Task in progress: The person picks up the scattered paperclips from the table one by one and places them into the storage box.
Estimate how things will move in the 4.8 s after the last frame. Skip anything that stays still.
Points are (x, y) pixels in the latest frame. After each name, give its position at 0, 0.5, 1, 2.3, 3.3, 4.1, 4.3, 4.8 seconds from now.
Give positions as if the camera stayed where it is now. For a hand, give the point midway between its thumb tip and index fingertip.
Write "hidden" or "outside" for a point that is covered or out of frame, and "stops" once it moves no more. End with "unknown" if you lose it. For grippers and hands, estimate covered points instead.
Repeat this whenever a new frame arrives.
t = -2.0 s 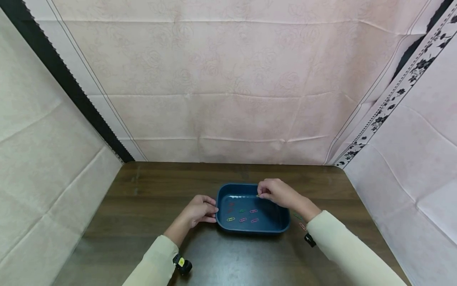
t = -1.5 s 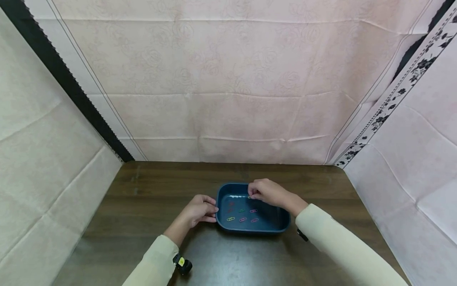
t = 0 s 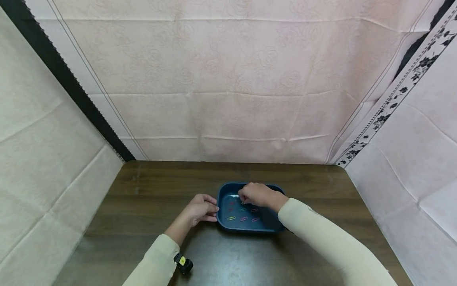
right hand: (243, 203) (243, 203) (241, 205) (246, 205) (269, 201) (290, 202) (296, 205) (304, 213)

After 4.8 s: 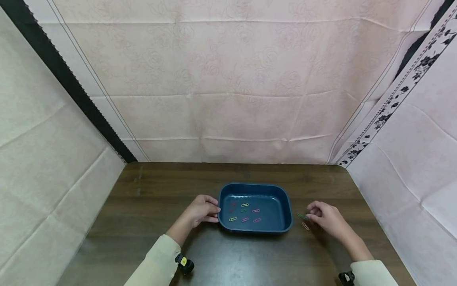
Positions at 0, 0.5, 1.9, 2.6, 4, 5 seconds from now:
red paperclip: (310, 218) (310, 219) (311, 220) (311, 215) (294, 202) (271, 200)
right hand: (305, 213) (309, 220) (310, 221) (311, 215) (292, 202) (269, 199)

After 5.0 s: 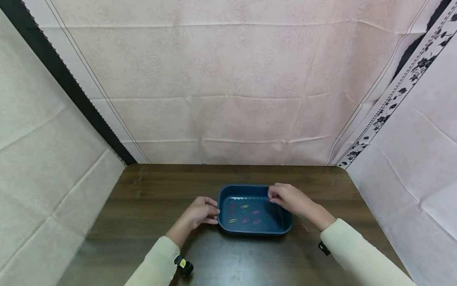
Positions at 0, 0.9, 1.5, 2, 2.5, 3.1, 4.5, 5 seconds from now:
red paperclip: (270, 201) (256, 205) stops
right hand: (268, 201) (256, 204) (253, 206) (253, 208) (253, 208) (251, 207) (267, 198) (277, 198)

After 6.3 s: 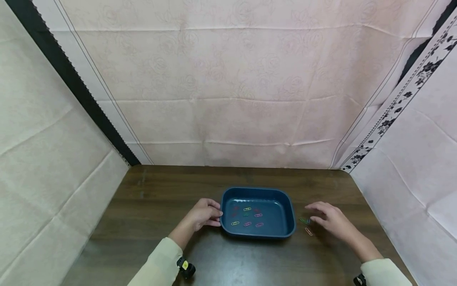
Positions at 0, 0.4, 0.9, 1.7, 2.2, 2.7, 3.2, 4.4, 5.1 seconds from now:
blue paperclip: (308, 222) (308, 222) (308, 222) (308, 220) (308, 221) (308, 219) (304, 213) (281, 206) (274, 211)
right hand: (307, 213) (306, 219) (306, 221) (306, 221) (306, 221) (306, 219) (302, 213) (280, 206) (272, 210)

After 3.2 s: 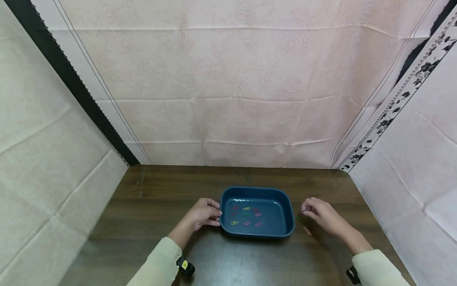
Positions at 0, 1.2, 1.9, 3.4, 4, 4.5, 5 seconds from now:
blue paperclip: (303, 213) (280, 206) (273, 210) (268, 221) stops
right hand: (301, 212) (279, 206) (272, 210) (265, 222) (264, 221) (264, 216) (269, 212)

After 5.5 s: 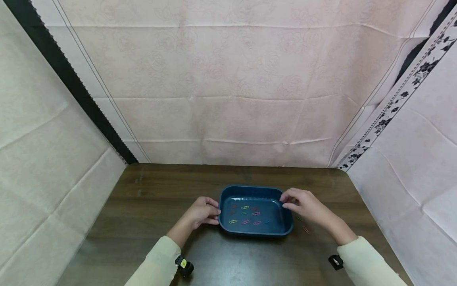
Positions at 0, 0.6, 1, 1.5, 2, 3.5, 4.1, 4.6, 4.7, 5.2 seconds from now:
green paperclip: hidden (300, 217) (300, 217) (300, 217) (299, 217) (299, 217) (299, 217) (296, 208) (296, 206) (286, 203)
right hand: (280, 204) (290, 205) (296, 209) (298, 215) (297, 217) (298, 218) (297, 216) (296, 207) (295, 205) (285, 202)

